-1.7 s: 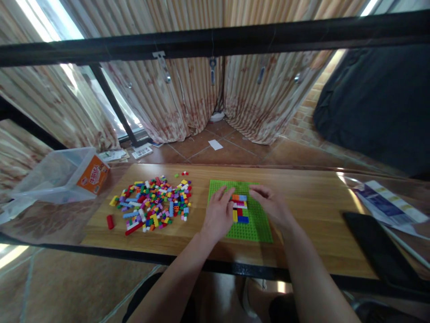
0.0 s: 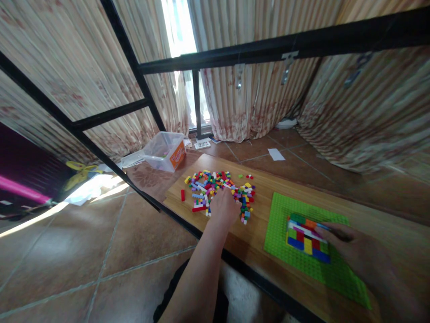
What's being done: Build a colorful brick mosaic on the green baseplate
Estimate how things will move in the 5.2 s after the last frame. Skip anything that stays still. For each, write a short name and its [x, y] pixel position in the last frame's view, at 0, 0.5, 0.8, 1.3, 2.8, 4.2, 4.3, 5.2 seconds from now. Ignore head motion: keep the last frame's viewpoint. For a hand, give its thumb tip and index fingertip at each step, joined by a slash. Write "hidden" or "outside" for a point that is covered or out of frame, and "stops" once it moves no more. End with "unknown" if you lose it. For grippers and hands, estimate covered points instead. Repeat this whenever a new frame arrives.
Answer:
long light blue brick: hidden hidden [252, 194] [299, 220] [300, 224] [305, 227] [305, 227] [301, 227]
left hand: [236, 203]/[232, 198] [230, 204]/[230, 204] [250, 199]/[250, 205] [294, 220]/[298, 224] [294, 222]/[305, 219] [289, 223]/[294, 225] stops
right hand: [315, 227]/[317, 228] [315, 226]/[315, 225] [339, 218]/[330, 216] [326, 221]/[318, 216] [299, 230]/[295, 224] [299, 229]/[306, 227] [298, 229]/[305, 229] [297, 229]/[301, 226]

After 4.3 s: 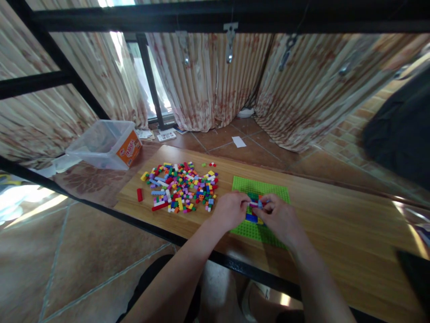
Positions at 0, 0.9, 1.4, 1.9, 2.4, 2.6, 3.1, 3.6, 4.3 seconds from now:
left hand: [247, 204]/[252, 205] [247, 204]/[253, 205] [249, 201]/[255, 201] [255, 200]/[254, 203] stops
right hand: [254, 207]/[259, 206] [253, 208]/[256, 204] [252, 207]/[256, 201] [252, 208]/[255, 199] [257, 210]/[255, 210] [255, 212]/[255, 211] [258, 209]/[258, 215] [258, 208]/[259, 218] [257, 209]/[259, 219]

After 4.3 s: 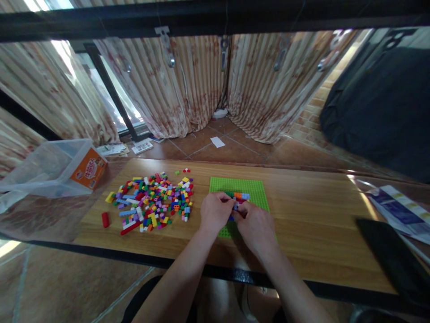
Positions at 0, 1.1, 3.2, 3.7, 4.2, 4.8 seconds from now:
long red brick: [130, 229] [130, 229] [130, 229] [131, 233] [130, 230] [188, 209]
white brick: [128, 224] [128, 224] hidden [124, 231] [123, 229] [181, 208]
left hand: [233, 201]/[234, 204] [233, 201]/[234, 204] [104, 236]/[115, 236] [127, 236]/[130, 226] [125, 235]/[130, 223] [183, 204]/[186, 200]

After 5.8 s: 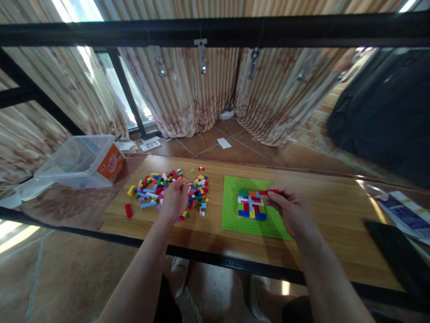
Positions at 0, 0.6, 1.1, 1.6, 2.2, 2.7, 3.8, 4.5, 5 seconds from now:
long red brick: [268, 192] [259, 200] [255, 201] [255, 198] [253, 198] [253, 202] [253, 205] [252, 200] [252, 201]
left hand: [187, 184]/[189, 191] [183, 188]/[186, 185] [187, 187]/[187, 185] [193, 184]/[194, 181] [239, 206]/[242, 202] [246, 211]/[246, 202] [250, 213]/[252, 205] [252, 215]/[255, 211] [251, 214]/[255, 209]
right hand: [268, 193]/[269, 192] [262, 201]/[259, 200] [255, 204]/[256, 204] [252, 199]/[254, 201] [250, 200]/[254, 199] [258, 198]/[255, 199] [254, 199]/[252, 197] stops

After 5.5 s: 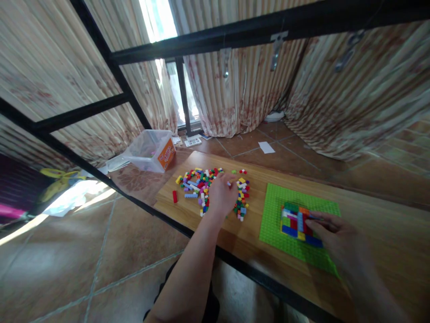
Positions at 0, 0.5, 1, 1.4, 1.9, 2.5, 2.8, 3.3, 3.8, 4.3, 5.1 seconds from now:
long light blue brick: [191, 196] [219, 199] [253, 204] [287, 209] [313, 220] [313, 221] [310, 219] stops
left hand: [231, 184]/[235, 180] [188, 198]/[192, 196] [236, 203]/[236, 204] [281, 212]/[286, 215] [303, 216]/[315, 220] [293, 216]/[300, 212] [294, 220]/[303, 211] [294, 221]/[299, 205] [294, 222]/[299, 205] [294, 223]/[301, 208] [296, 224]/[302, 209]
right hand: [306, 220]/[306, 215] [305, 220]/[305, 215] [306, 217]/[303, 213] [309, 217]/[303, 214] [319, 223]/[308, 216] [317, 223]/[316, 228] [311, 221]/[310, 223] [313, 222]/[307, 217] [315, 220]/[311, 215] [311, 221]/[309, 216] [309, 217]/[309, 214]

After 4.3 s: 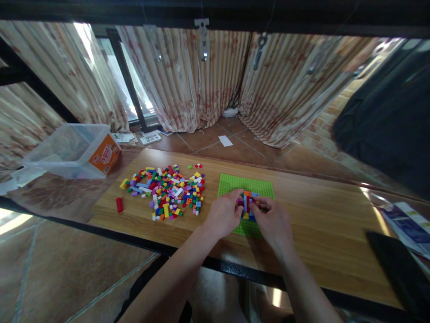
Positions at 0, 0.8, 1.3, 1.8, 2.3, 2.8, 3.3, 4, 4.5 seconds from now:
left hand: [240, 208]/[245, 193] [242, 209]/[246, 195] [246, 214]/[251, 205] [250, 219]/[251, 210] [248, 219]/[250, 207] [238, 211]/[244, 200] [222, 196]/[225, 187] [177, 180]/[180, 175] [148, 191]/[149, 187]
right hand: [252, 203]/[252, 199] [252, 200]/[253, 197] [254, 200]/[251, 201] [253, 200]/[251, 200] [252, 198]/[249, 199] [265, 195]/[260, 195] [258, 197]/[259, 190] [243, 208]/[244, 195] [242, 207]/[245, 195]

